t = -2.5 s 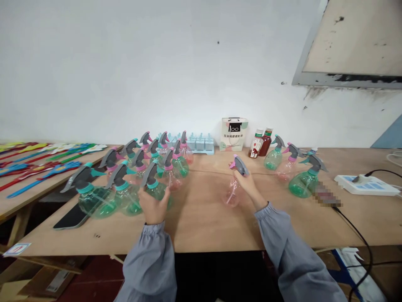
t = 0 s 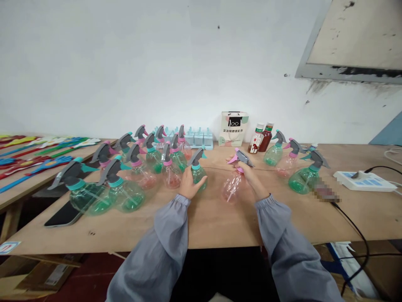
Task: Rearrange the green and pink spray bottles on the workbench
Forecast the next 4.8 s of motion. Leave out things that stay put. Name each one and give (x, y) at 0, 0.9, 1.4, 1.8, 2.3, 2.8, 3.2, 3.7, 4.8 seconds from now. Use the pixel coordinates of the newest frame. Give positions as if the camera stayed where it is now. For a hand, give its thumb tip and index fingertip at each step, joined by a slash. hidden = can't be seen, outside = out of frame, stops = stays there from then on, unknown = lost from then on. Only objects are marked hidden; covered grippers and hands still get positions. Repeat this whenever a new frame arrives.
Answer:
pink spray bottle: (234, 180) (258, 172) (259, 150) stops
green spray bottle with teal trigger: (198, 171) (198, 171) (199, 170) (198, 171) (207, 174) (218, 180) (227, 185) (226, 185) (225, 188)
pink spray bottle: (170, 170) (170, 170) (170, 170) (170, 170) (170, 170) (167, 166) (189, 172) (198, 175) (198, 175)
left hand: (205, 175)/(194, 163) (205, 176)/(194, 163) (205, 176)/(195, 165) (205, 177)/(195, 163) (209, 181)/(205, 167) (179, 166)/(158, 159) (195, 174)/(186, 168) (204, 178)/(194, 170) (204, 178)/(195, 170)
right hand: (234, 162)/(231, 158) (249, 179)/(261, 166) (253, 157)/(265, 154) unknown

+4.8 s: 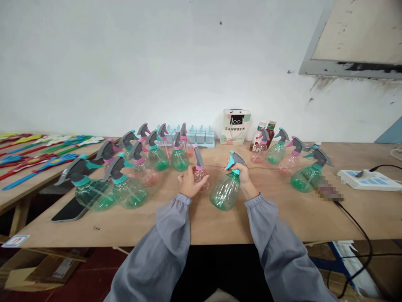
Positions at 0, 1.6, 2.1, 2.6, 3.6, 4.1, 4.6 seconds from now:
green spray bottle with teal trigger: (227, 185) (278, 174) (272, 161) stops
pink spray bottle: (200, 173) (199, 171) (199, 171) (202, 172) (228, 183) (233, 180) (230, 184)
green spray bottle with pink trigger: (179, 154) (179, 154) (179, 154) (179, 154) (180, 154) (201, 172) (201, 171)
left hand: (206, 176)/(197, 168) (205, 176)/(197, 168) (205, 176)/(197, 169) (204, 176)/(201, 168) (188, 158)/(174, 149) (210, 182)/(196, 168) (209, 181)/(197, 167)
right hand: (231, 167)/(228, 163) (269, 179)/(284, 170) (262, 164)/(278, 160) (262, 171)/(275, 165) (228, 165)/(221, 157) (236, 164)/(231, 160) (232, 166)/(231, 163)

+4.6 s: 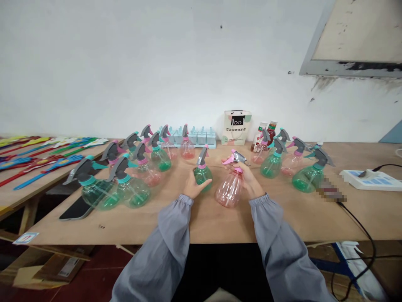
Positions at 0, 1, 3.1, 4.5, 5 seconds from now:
pink spray bottle: (231, 184) hidden (298, 178) (371, 206) (280, 188)

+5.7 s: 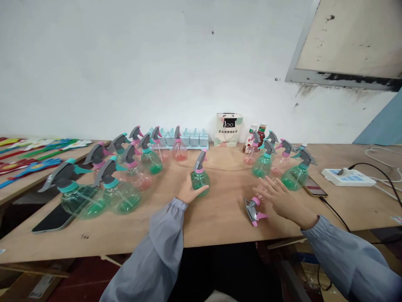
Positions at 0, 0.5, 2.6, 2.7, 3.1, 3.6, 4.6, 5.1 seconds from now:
pink spray bottle: (264, 201) (285, 187) (277, 177) stops
green spray bottle with pink trigger: (200, 176) (199, 177) (229, 182) (228, 184) (226, 184) (221, 182) stops
pink spray bottle: (180, 146) (180, 146) hidden (181, 144) (190, 164) (190, 171) (190, 174) (190, 175)
right hand: (276, 197)/(254, 189) (278, 185)/(296, 184) (225, 165)/(223, 157) (225, 165)/(221, 158) (223, 168)/(214, 160) (222, 166)/(218, 164) stops

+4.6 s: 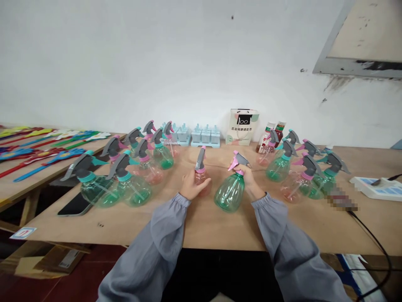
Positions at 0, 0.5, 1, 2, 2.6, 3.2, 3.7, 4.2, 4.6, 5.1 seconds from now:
green spray bottle with pink trigger: (231, 186) (233, 186) (250, 169) (251, 150) stops
pink spray bottle: (201, 173) (201, 174) (201, 173) (201, 173) (212, 176) (227, 178) (222, 185) stops
green spray bottle with teal trigger: (133, 185) (133, 185) (133, 185) (133, 185) (133, 185) (131, 184) (194, 173) (196, 169) (198, 166) (198, 166)
left hand: (208, 179)/(202, 170) (209, 179)/(202, 171) (208, 179)/(202, 170) (208, 179)/(201, 173) (212, 182)/(211, 169) (138, 174)/(92, 174) (199, 174)/(186, 168) unknown
right hand: (234, 168)/(231, 166) (234, 167)/(231, 167) (249, 156)/(250, 154) (244, 152)/(258, 155) (210, 174)/(218, 153) (223, 165)/(222, 158) (220, 162)/(219, 159) (221, 163)/(218, 161) (222, 165)/(219, 164) (223, 165)/(220, 164)

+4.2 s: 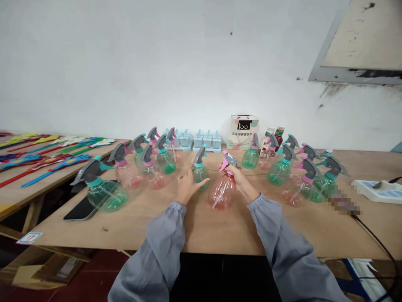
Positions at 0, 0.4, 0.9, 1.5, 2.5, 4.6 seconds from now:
pink spray bottle: (223, 185) (222, 186) (223, 187) (224, 188) hidden (260, 164)
green spray bottle with teal trigger: (198, 173) (200, 170) (200, 170) (200, 170) (199, 170) (234, 191)
pink spray bottle: (153, 172) (153, 172) (153, 172) (153, 172) (153, 172) (172, 171)

